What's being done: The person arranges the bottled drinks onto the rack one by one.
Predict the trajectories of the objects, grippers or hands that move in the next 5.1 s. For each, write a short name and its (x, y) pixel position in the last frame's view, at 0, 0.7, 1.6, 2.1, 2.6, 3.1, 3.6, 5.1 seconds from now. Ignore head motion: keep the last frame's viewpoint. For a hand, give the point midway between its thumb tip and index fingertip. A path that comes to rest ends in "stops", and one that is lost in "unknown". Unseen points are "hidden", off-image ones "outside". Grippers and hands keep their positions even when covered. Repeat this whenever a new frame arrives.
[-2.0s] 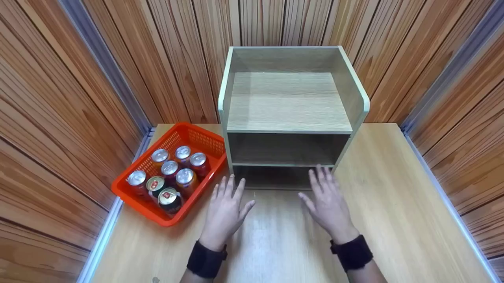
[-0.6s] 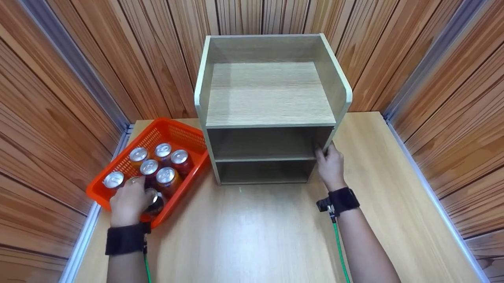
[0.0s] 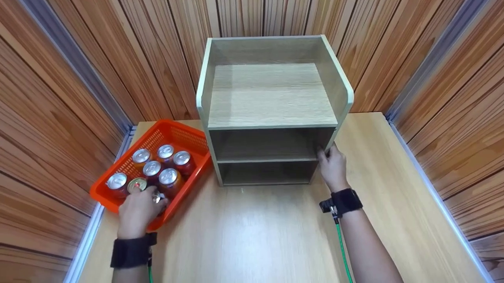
green and white drink can: (159, 202) (159, 202) (144, 187) (203, 182) (244, 190) (260, 196) (264, 203) (260, 208)
left hand: (166, 195) (166, 197) (147, 175) (211, 180) (253, 190) (267, 197) (272, 204) (215, 150)

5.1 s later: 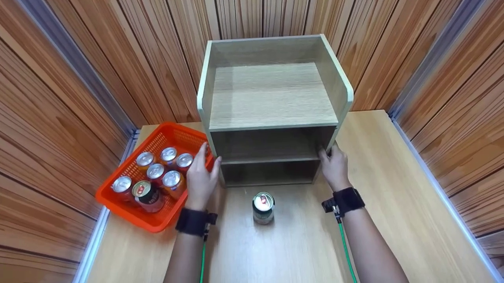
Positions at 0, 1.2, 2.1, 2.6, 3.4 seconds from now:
green and white drink can: (263, 208) (263, 208) (261, 209) (260, 203) (255, 119)
left hand: (217, 152) (227, 153) stops
right hand: (325, 146) (264, 197) (262, 203) (262, 198) (253, 111)

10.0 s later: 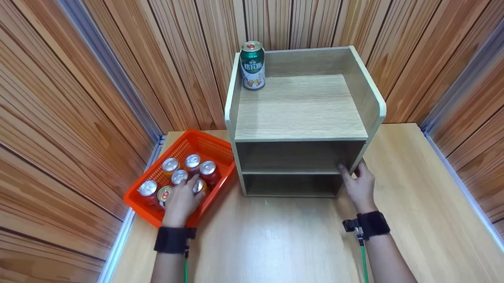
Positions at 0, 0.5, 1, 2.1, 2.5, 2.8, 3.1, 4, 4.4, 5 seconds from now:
orange soda can: (200, 189) (201, 190) (202, 189) (193, 176) (209, 181) (230, 187) (254, 196) (288, 216) (293, 219) (295, 221)
left hand: (206, 184) (205, 185) (207, 185) (195, 171) (213, 174) (236, 181) (258, 190) (293, 210) (296, 214) (299, 217)

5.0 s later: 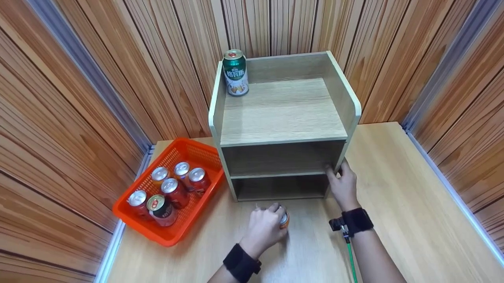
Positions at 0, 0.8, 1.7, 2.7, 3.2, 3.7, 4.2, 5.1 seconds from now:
left hand: (288, 218) (289, 219) (229, 176) (227, 157) stops
right hand: (333, 160) (333, 160) (333, 161) (333, 162) (341, 167) (326, 195) (291, 218) (280, 220)

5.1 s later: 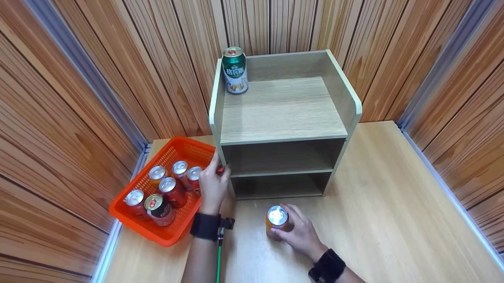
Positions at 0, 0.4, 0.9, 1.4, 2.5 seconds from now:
orange soda can: (276, 222) (281, 210) (297, 176) (301, 110) (273, 62)
right hand: (279, 218) (287, 205) (304, 169) (310, 95) (279, 42)

